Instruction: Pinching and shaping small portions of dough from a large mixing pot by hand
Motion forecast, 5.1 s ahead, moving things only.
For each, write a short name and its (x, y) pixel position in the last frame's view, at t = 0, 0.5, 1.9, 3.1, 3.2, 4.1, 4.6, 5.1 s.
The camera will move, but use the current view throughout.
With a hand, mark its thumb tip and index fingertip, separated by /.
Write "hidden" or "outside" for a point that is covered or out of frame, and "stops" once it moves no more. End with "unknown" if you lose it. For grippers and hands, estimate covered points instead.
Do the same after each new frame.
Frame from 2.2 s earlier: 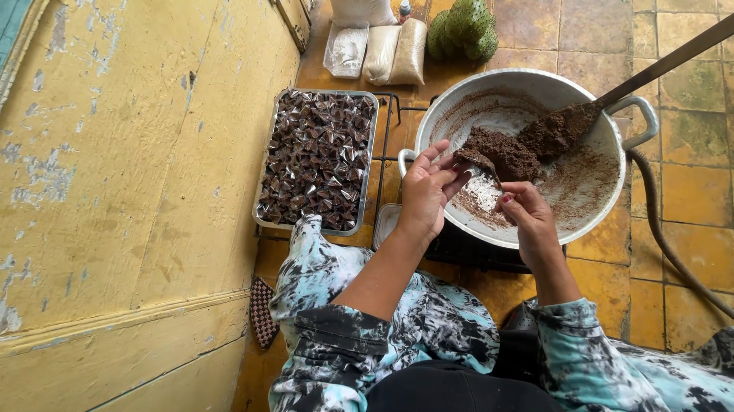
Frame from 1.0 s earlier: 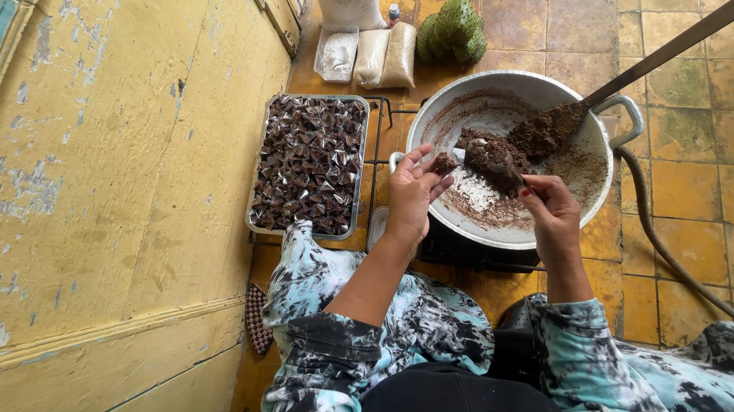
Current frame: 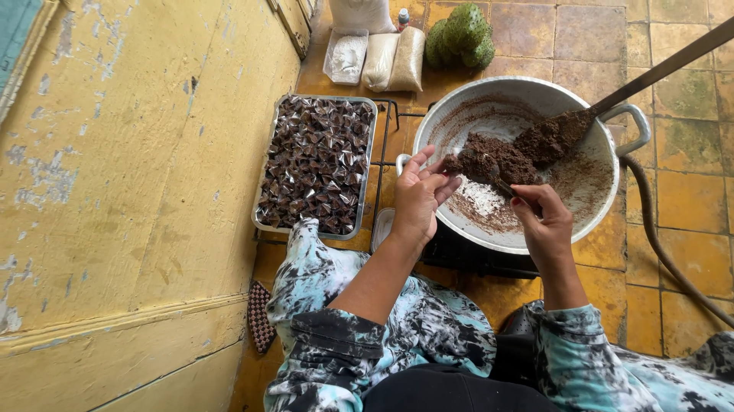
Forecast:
small metal spoon: (502, 184) (504, 188) hidden hidden hidden (563, 232) stops
brown dough portion in clear wrapper: (451, 166) (447, 166) (486, 203) (490, 203) (488, 201) (485, 207) (498, 201) (503, 209)
left hand: (444, 180)/(432, 150) (445, 177)/(433, 150) (473, 201)/(471, 173) (473, 191)/(469, 176) (472, 195)/(465, 171) (464, 198)/(470, 167) (482, 209)/(487, 176) (502, 211)/(503, 190)
right hand: (515, 198)/(517, 189) (518, 199)/(520, 189) (515, 201)/(512, 185) (508, 208)/(509, 190) (506, 208)/(508, 188) (496, 212)/(490, 193) (516, 208)/(506, 189) (517, 212)/(523, 188)

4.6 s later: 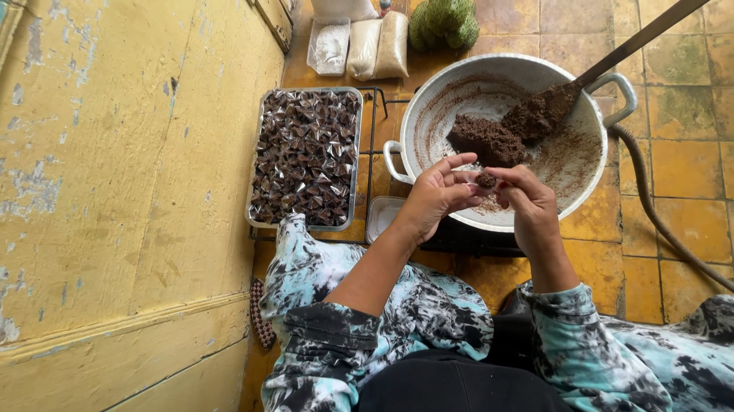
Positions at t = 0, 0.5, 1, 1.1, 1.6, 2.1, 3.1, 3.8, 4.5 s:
brown dough portion in clear wrapper: (485, 181) (489, 188) (485, 183) (485, 184) (486, 183) (495, 192) (498, 203) (488, 194) (487, 196)
left hand: (470, 190)/(473, 157) (488, 190)/(489, 170) (482, 184)/(479, 171) (480, 182)/(479, 167) (478, 181)/(483, 169) (483, 187)/(494, 178) (494, 199)/(500, 184) (479, 183)/(487, 172) (479, 187)/(484, 184)
right hand: (503, 187)/(492, 168) (503, 190)/(508, 166) (493, 188)/(500, 184) (495, 187)/(501, 183) (502, 189)/(511, 174) (509, 190)/(490, 166) (508, 192)/(485, 162) (503, 187)/(497, 185) (505, 185)/(497, 185)

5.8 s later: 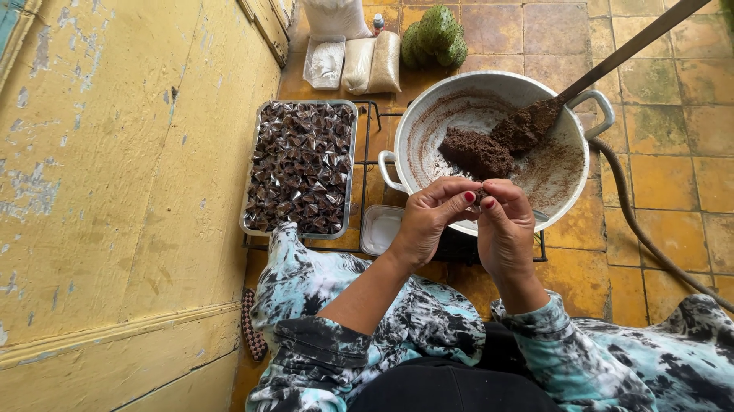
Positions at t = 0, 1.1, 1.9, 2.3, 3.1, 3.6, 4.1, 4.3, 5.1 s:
brown dough portion in clear wrapper: (479, 198) (480, 196) (480, 203) (476, 198) (478, 201) (478, 204) (449, 198) (413, 193) (288, 193)
left hand: (473, 193)/(477, 184) (473, 196)/(472, 182) (471, 196)/(475, 187) (460, 188)/(467, 189) (472, 199)/(472, 189) (472, 200)/(472, 189) (442, 197)/(439, 185) (405, 195)/(395, 176) (418, 239)/(421, 227)
right hand: (490, 198)/(491, 188) (499, 195)/(494, 192) (510, 196)/(493, 183) (494, 195)/(489, 193) (492, 199)/(491, 196) (488, 202)/(486, 198) (459, 195)/(456, 193) (431, 190)/(428, 187) (302, 201)/(296, 189)

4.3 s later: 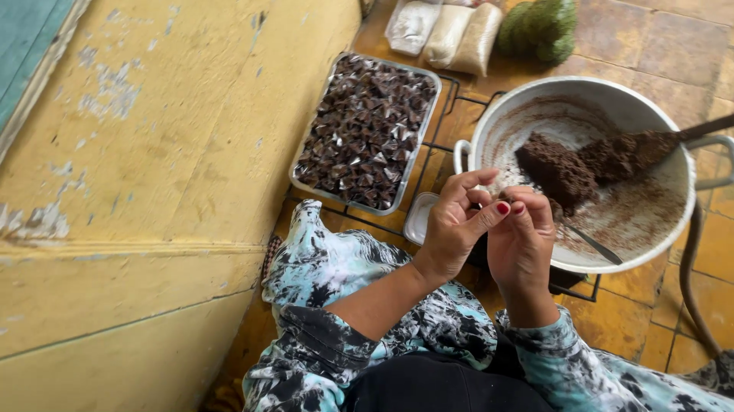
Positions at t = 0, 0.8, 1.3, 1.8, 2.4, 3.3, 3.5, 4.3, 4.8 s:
small metal spoon: (585, 238) (585, 238) (585, 238) (585, 238) (585, 238) (585, 238) (585, 238) (585, 238) (565, 224)
brown dough portion in clear wrapper: (503, 200) (351, 157) hidden hidden hidden hidden hidden hidden hidden
clear plastic wrapper: hidden hidden hidden hidden hidden (487, 202) (470, 196) (470, 173) (531, 154)
left hand: (503, 203)/(495, 178) (496, 252)/(505, 241) (441, 189)/(444, 170) (437, 158)/(445, 141) (463, 162)/(476, 152) (485, 196)/(485, 205) (464, 178)/(471, 182) (469, 173)/(477, 163) (518, 147)/(520, 122)
right hand: (520, 201)/(516, 197) (363, 170)/(359, 156) (419, 188)/(415, 182) (428, 203)/(425, 197) (438, 210)/(436, 205) (503, 195)/(493, 197) (481, 203)/(481, 196) (451, 229)/(458, 223) (581, 233)/(576, 226)

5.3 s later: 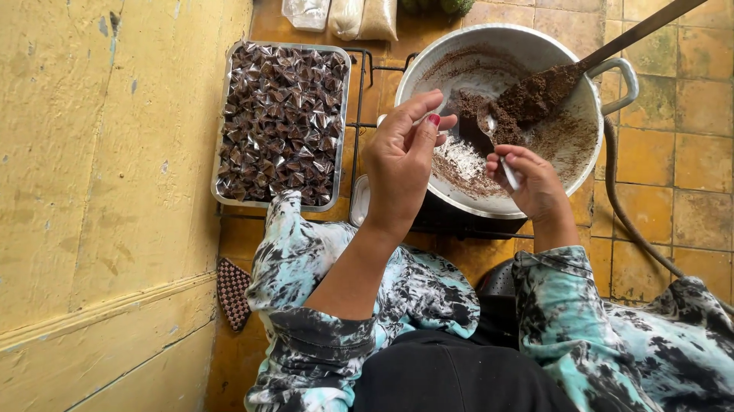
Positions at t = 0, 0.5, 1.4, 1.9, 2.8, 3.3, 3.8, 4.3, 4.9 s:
small metal spoon: (498, 149) (514, 135) (479, 138) (476, 144) (485, 136) (476, 153) (467, 165) (511, 128) (499, 132)
small brown dough lump: hidden hidden hidden hidden hidden (462, 152) (453, 162) (495, 95) (459, 105)
left hand: (433, 117)/(441, 97) (434, 119)/(446, 98) (437, 118)/(450, 101) (437, 119)/(450, 102) (437, 120)/(449, 103) (432, 119)/(448, 102) (430, 119)/(447, 105) (437, 137)/(448, 113) (439, 142)/(428, 105)
right hand: (509, 161)/(499, 151) (521, 151)/(516, 144) (488, 156)/(483, 147) (490, 158)/(483, 153) (492, 155)/(490, 147) (489, 163)/(486, 156) (484, 175)/(480, 169) (536, 153)/(528, 138) (513, 162)/(511, 140)

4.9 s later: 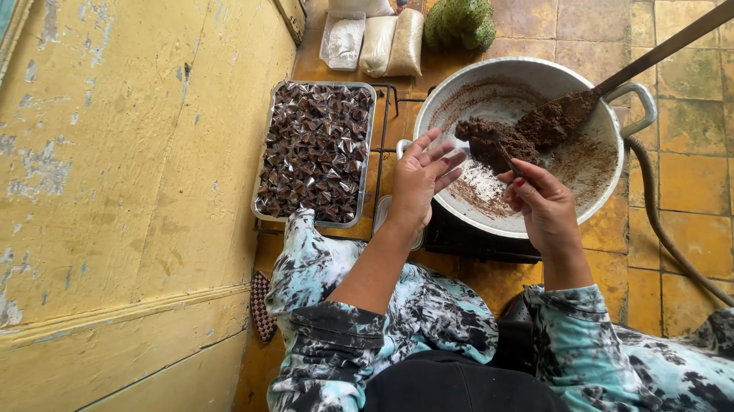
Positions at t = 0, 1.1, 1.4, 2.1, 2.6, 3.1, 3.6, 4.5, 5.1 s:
small metal spoon: (502, 153) (488, 154) (508, 152) (498, 153) (514, 149) (512, 156) (503, 162) (531, 141) hidden
clear plastic wrapper: (451, 147) (449, 150) (454, 146) (447, 145) (451, 149) (452, 154) (454, 154) (460, 154) (479, 185)
small brown dough lump: (466, 130) (451, 144) (459, 140) (444, 146) (450, 146) (450, 157) (454, 152) (458, 155) (479, 185)
left hand: (445, 163)/(436, 131) (444, 161)/(431, 131) (446, 162)/(432, 129) (445, 162)/(432, 126) (444, 167)/(434, 127) (444, 170)/(432, 131) (447, 169)/(431, 131) (449, 175)/(439, 135) (462, 174)/(471, 172)
right hand: (518, 181)/(516, 161) (512, 183)/(516, 166) (526, 181)/(528, 162) (523, 180)/(526, 165) (536, 177)/(536, 164) (532, 183)/(534, 164) (525, 188)/(522, 171) (547, 176)/(543, 156) (513, 186)/(502, 179)

